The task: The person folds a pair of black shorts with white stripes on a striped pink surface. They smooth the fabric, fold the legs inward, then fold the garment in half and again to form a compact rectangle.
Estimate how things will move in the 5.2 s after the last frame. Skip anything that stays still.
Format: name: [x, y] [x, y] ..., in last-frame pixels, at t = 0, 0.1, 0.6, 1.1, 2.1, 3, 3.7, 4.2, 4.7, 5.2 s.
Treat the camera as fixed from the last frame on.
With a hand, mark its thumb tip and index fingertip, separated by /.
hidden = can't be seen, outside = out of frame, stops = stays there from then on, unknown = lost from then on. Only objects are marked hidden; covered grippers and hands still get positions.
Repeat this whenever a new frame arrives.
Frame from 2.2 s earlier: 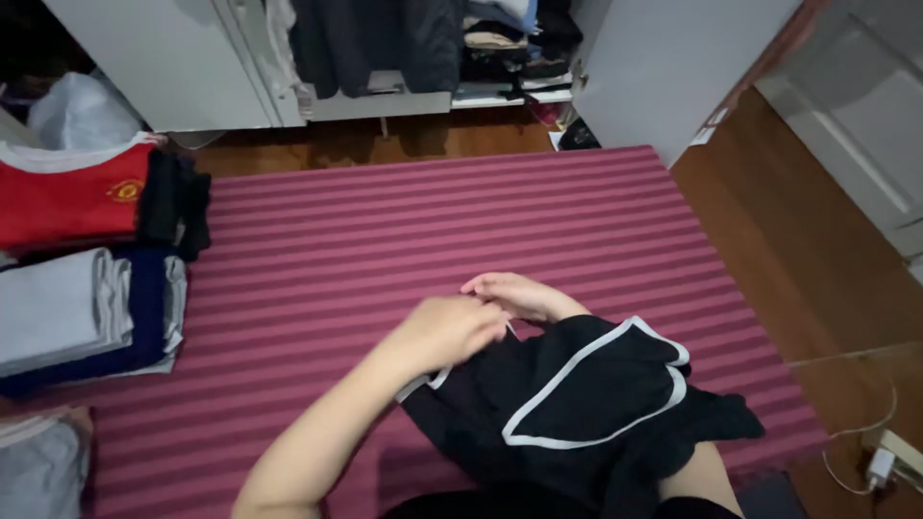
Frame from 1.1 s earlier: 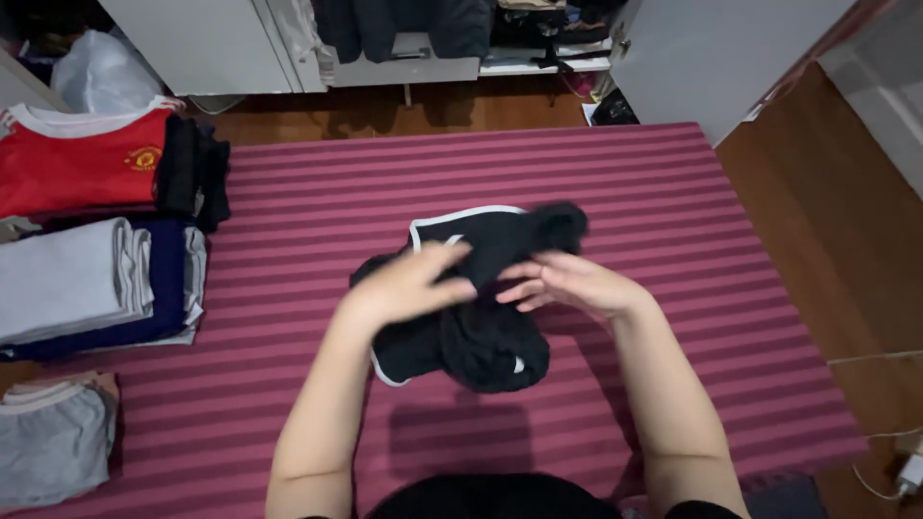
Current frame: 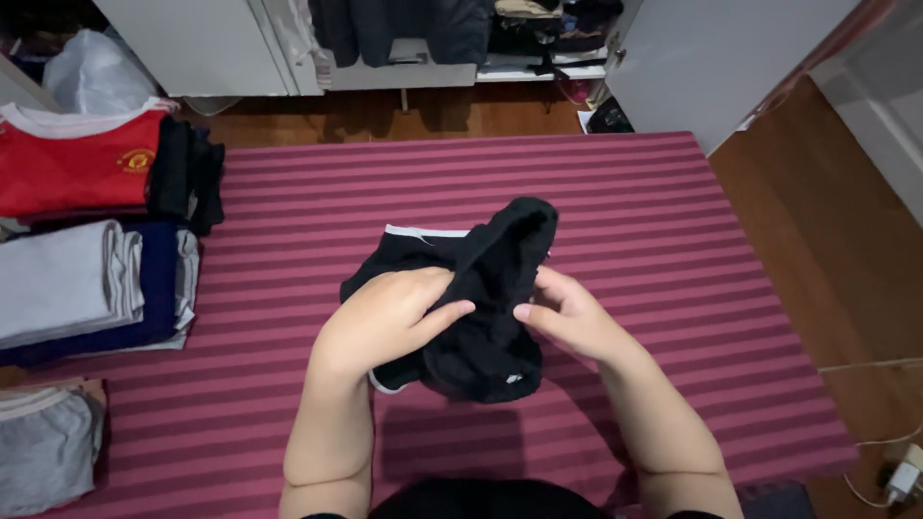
black shorts with white trim: [473, 300] [470, 304] [473, 288] [478, 281] [512, 293] [489, 320] [480, 327] [476, 300] [477, 278] [460, 278]
left hand: [467, 307]/[460, 297] [465, 310]/[458, 304] [383, 203]/[391, 203] [383, 197]/[392, 186] [462, 278]/[447, 194] [474, 273]/[487, 243] [500, 297]/[506, 278] [487, 247]/[494, 229] [408, 203]/[414, 212] [338, 186]/[383, 194]
right hand: [514, 314]/[497, 283] [505, 322]/[487, 290] [574, 246]/[587, 224] [595, 225]/[616, 205] [608, 250]/[598, 216] [531, 288]/[525, 241] [508, 303]/[516, 236] [552, 261]/[510, 280] [632, 231]/[629, 224] [639, 194]/[636, 191]

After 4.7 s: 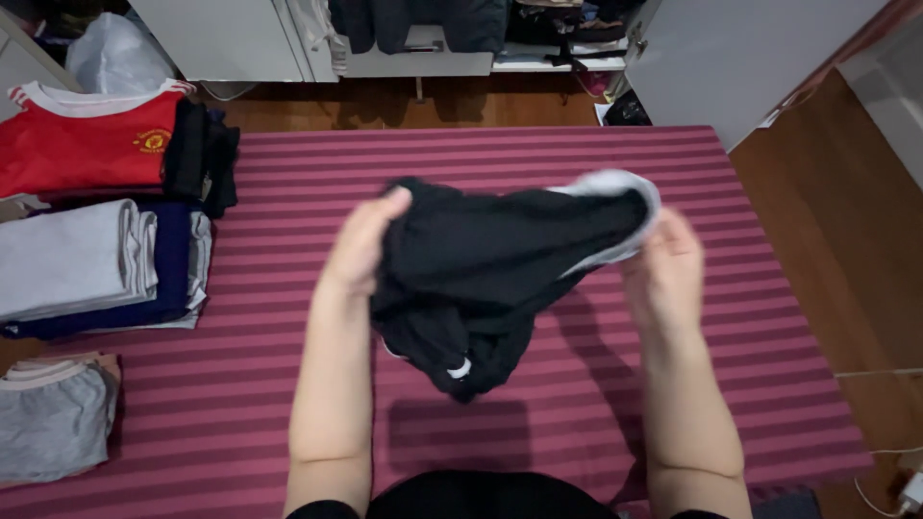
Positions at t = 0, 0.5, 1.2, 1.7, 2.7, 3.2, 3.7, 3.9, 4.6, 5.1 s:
black shorts with white trim: [483, 267] [466, 266] [478, 265] [564, 275] [574, 232] [539, 263] [566, 302] [509, 248] [507, 283] [513, 284]
left hand: [417, 188]/[423, 199] [348, 171]/[391, 180] [470, 290]/[474, 231] [404, 261]/[412, 256] [446, 254]/[463, 190] [532, 299]/[529, 209] [549, 363]/[565, 261] [469, 207]/[455, 184] [496, 249]/[477, 228] [509, 268]/[508, 217]
right hand: [642, 223]/[639, 217] [650, 186]/[647, 184] [501, 318]/[494, 260] [693, 229]/[671, 216] [742, 185]/[737, 179] [517, 310]/[501, 300] [576, 262]/[576, 260] [608, 250]/[612, 251] [633, 237]/[647, 235] [688, 220]/[693, 218]

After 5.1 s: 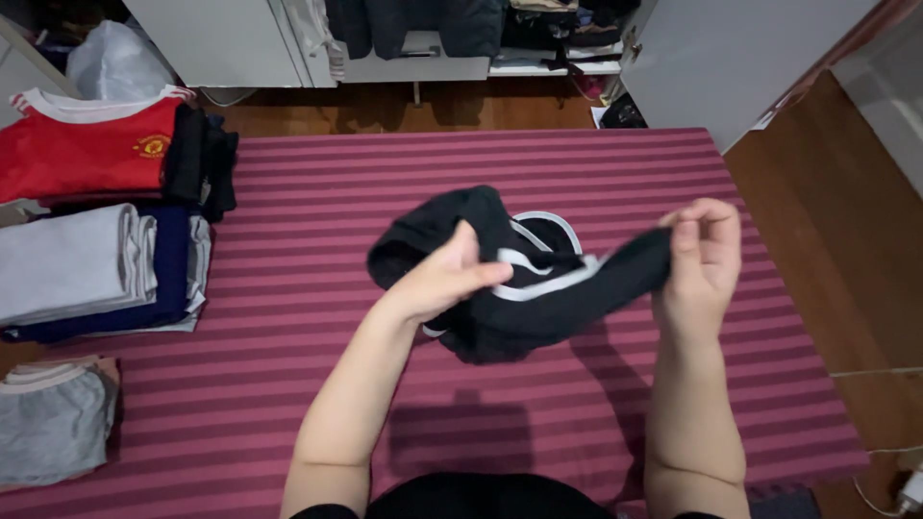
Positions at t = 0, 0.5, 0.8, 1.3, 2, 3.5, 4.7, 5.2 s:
black shorts with white trim: [512, 285] [473, 271] [465, 255] [620, 262] [601, 301] [532, 310] [507, 309] [512, 332]
left hand: [507, 269]/[506, 219] [409, 214]/[400, 175] [529, 296]/[512, 216] [484, 306]/[480, 256] [536, 274]/[526, 221] [314, 291]/[355, 274] [421, 266]/[406, 245] [170, 325]/[178, 310]
right hand: [683, 220]/[689, 218] [724, 193]/[728, 201] [527, 317]/[556, 259] [774, 239]/[813, 224] [748, 434]/[789, 372] [811, 253]/[806, 242] [670, 214]/[676, 204] [891, 365]/[893, 318]

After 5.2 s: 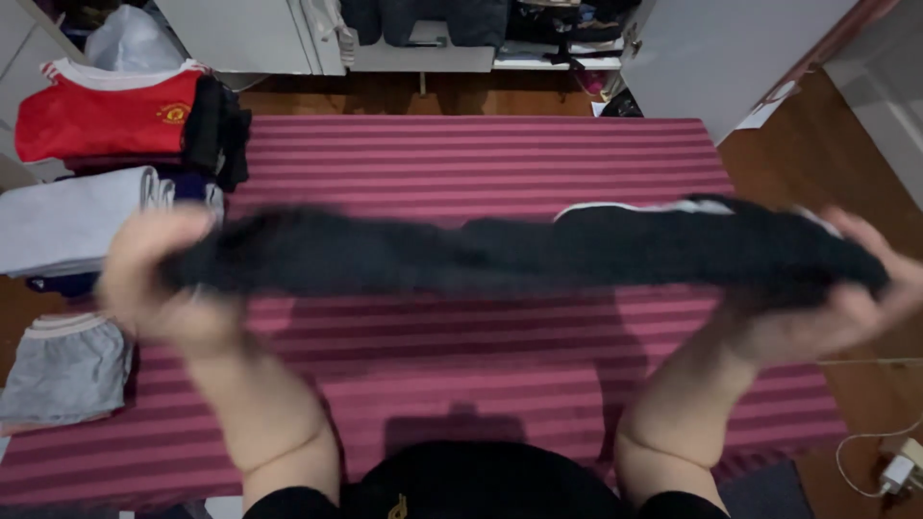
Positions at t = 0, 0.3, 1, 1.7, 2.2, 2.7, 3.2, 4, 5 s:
black shorts with white trim: [512, 254] [467, 269] [469, 247] stops
left hand: [197, 238]/[203, 229] [252, 190]/[249, 147] [410, 348]/[421, 338] [414, 316]/[412, 316] stops
right hand: [860, 288]/[866, 250] [725, 223]/[714, 173] [628, 251]/[625, 237] [620, 254]/[621, 242] stops

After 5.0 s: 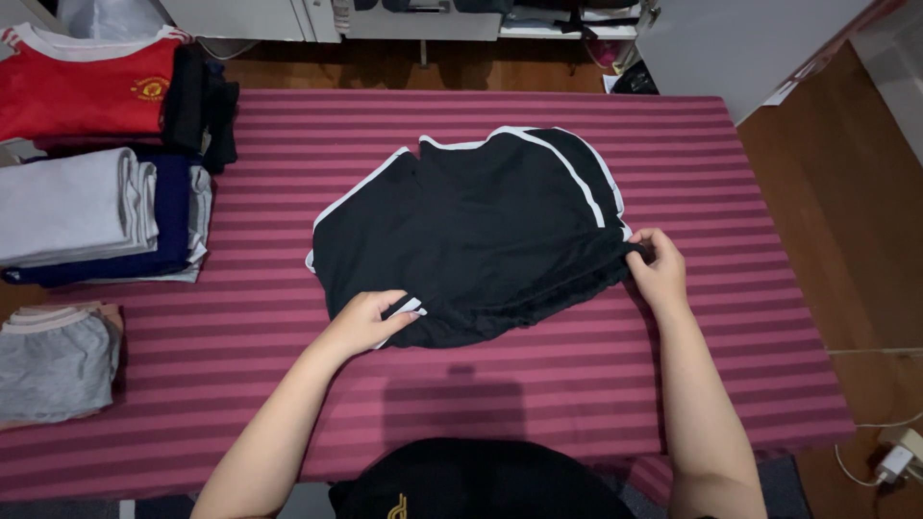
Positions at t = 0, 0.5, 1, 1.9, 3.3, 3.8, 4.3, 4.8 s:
black shorts with white trim: [470, 238] [470, 238] [504, 289] [475, 252] stops
left hand: [413, 318]/[412, 315] [410, 319]/[410, 309] [211, 297]/[226, 263] [474, 224]/[474, 189] [473, 230]/[473, 199] [473, 232]/[473, 199] [474, 231]/[473, 200] [473, 248]/[473, 209]
right hand: [632, 254]/[632, 241] [637, 252]/[637, 238] [855, 234]/[856, 212] [475, 204]/[465, 174] [474, 209]/[466, 178] [475, 210]/[466, 179] [474, 210]/[467, 178] [474, 227]/[468, 192]

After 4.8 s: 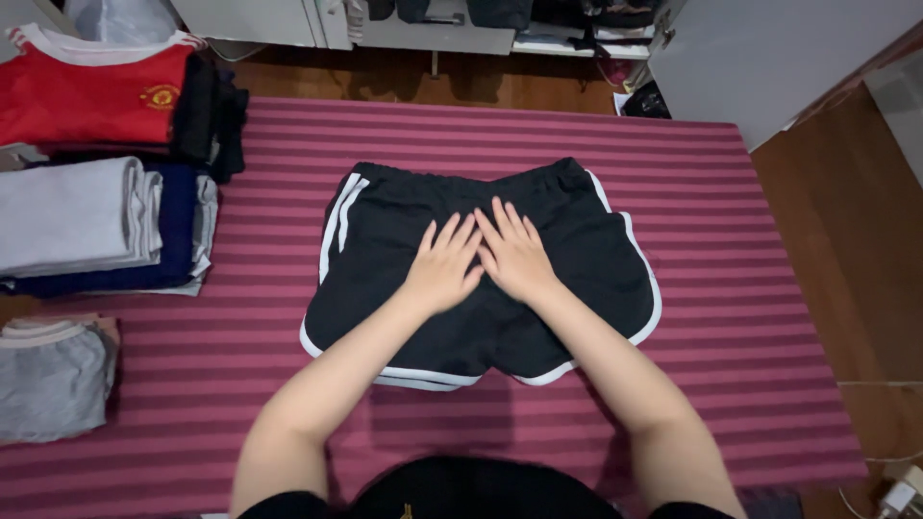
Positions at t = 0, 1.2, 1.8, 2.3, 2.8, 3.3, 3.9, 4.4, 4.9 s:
left hand: [479, 270]/[481, 231] [464, 331]/[476, 296] stops
right hand: [481, 248]/[476, 214] [498, 314]/[491, 275] stops

